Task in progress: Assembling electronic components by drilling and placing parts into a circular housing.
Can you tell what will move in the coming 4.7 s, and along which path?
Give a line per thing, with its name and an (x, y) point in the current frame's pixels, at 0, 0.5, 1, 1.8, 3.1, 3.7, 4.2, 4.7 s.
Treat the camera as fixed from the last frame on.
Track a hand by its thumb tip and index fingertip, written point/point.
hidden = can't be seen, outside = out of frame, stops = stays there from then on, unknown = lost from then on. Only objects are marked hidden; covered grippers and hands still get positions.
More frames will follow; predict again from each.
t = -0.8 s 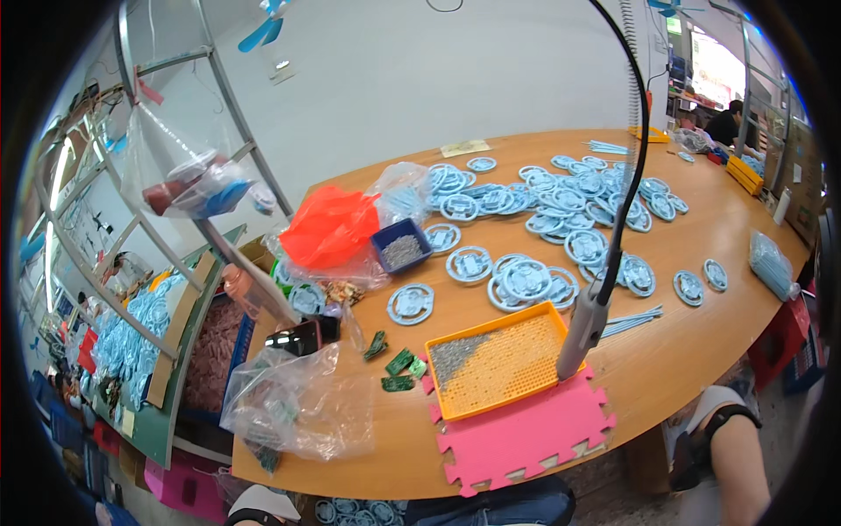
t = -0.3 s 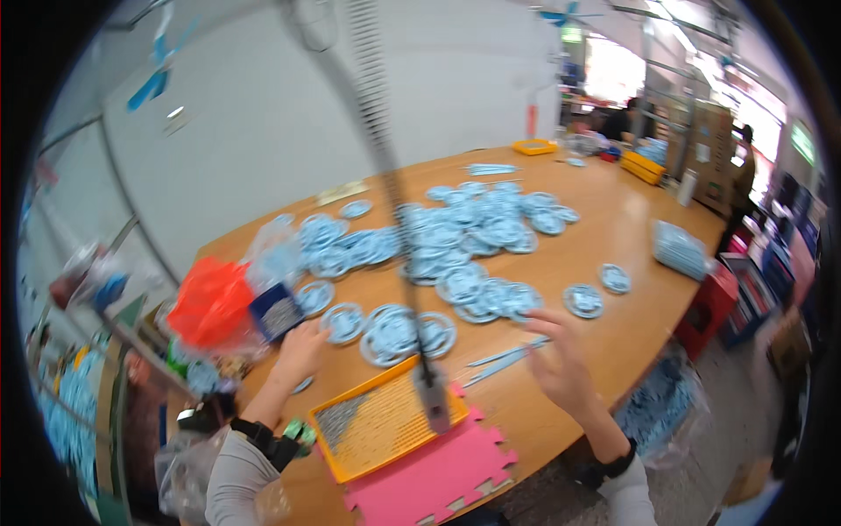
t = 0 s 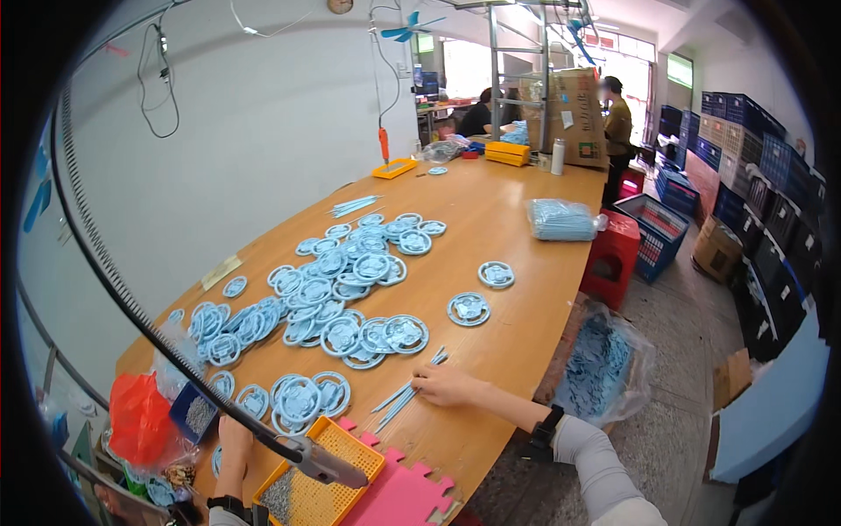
light blue circular housing: (251, 401) (245, 495) outside outside stops
thin light blue plastic rod: hidden (407, 387) (431, 422) (347, 520) (356, 520) (353, 522) (392, 511) (428, 507)
left hand: (249, 422)/(245, 421) (242, 500)/(235, 488) outside outside/(248, 522) outside outside stops
right hand: (423, 396)/(417, 388) (413, 396)/(411, 390) (458, 445)/(447, 433) outside/(363, 511) (381, 525)/(375, 513) (379, 525)/(372, 513) (422, 504)/(408, 502) (451, 497)/(426, 502)

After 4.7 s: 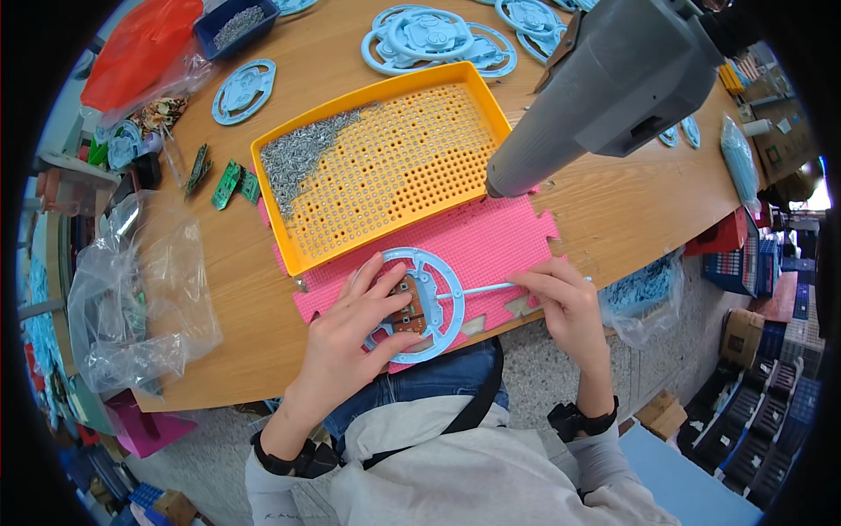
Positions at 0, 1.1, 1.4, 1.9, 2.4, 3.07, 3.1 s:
light blue circular housing: (410, 305) (414, 305) (412, 306) (417, 307) (426, 312) stops
thin light blue plastic rod: (506, 285) (501, 279) (499, 277) stops
gray electric screwdriver: (611, 92) (611, 92) (611, 92) (611, 92) (628, 158) (563, 91) (564, 90)
left hand: (417, 342)/(405, 296) (420, 342)/(407, 299) (419, 339)/(407, 298) (421, 341)/(411, 304) (426, 347)/(417, 308) stops
right hand: (539, 293)/(513, 278) (531, 285)/(498, 269) (513, 284)/(493, 271) (515, 286)/(508, 259) (665, 156)/(564, 84) (621, 129)/(481, 44) (618, 129)/(481, 46)

